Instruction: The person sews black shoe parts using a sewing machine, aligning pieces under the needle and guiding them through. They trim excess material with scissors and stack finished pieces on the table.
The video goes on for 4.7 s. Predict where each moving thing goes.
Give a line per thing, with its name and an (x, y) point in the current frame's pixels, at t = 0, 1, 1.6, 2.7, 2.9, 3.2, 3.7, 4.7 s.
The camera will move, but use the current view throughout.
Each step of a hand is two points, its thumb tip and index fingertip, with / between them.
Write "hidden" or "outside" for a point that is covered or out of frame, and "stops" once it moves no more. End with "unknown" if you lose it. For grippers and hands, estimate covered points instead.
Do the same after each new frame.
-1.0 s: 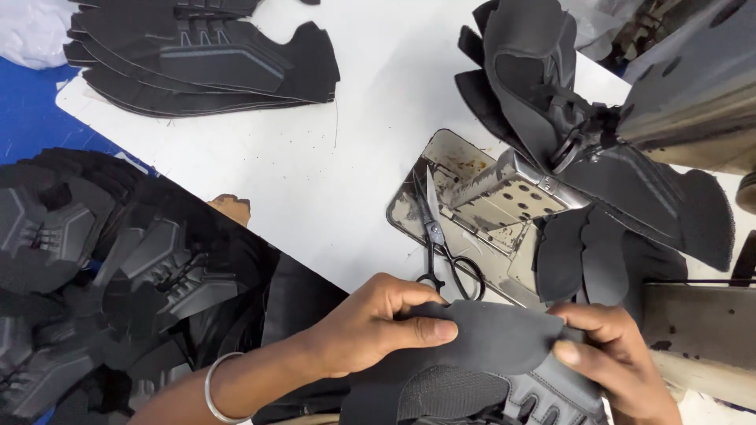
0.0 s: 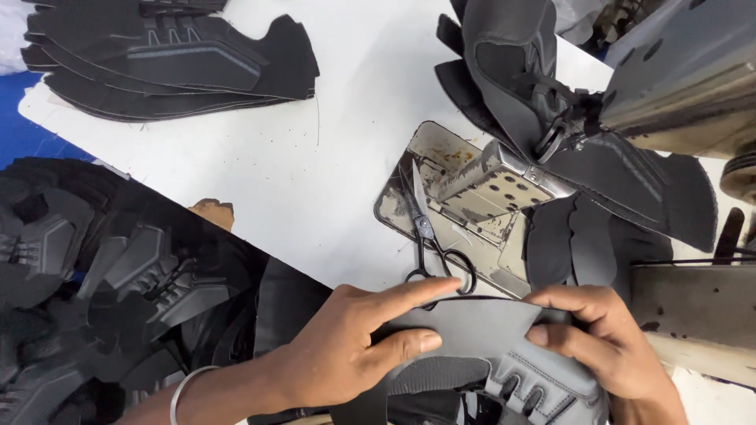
black shoe upper with mesh toe and overlay: (484, 364) (488, 355) (492, 251) (492, 205) (517, 169) (524, 176) (552, 164) (554, 158)
left hand: (437, 339)/(457, 281) (412, 359)/(433, 321) (456, 232)/(489, 217) (496, 126)/(520, 114) (497, 137)/(518, 121) (507, 129)/(521, 105) (515, 143)/(516, 119) (516, 141)/(516, 122)
right hand: (539, 336)/(522, 327) (515, 339)/(519, 324) (567, 230)/(580, 203) (596, 230)/(603, 216) unknown

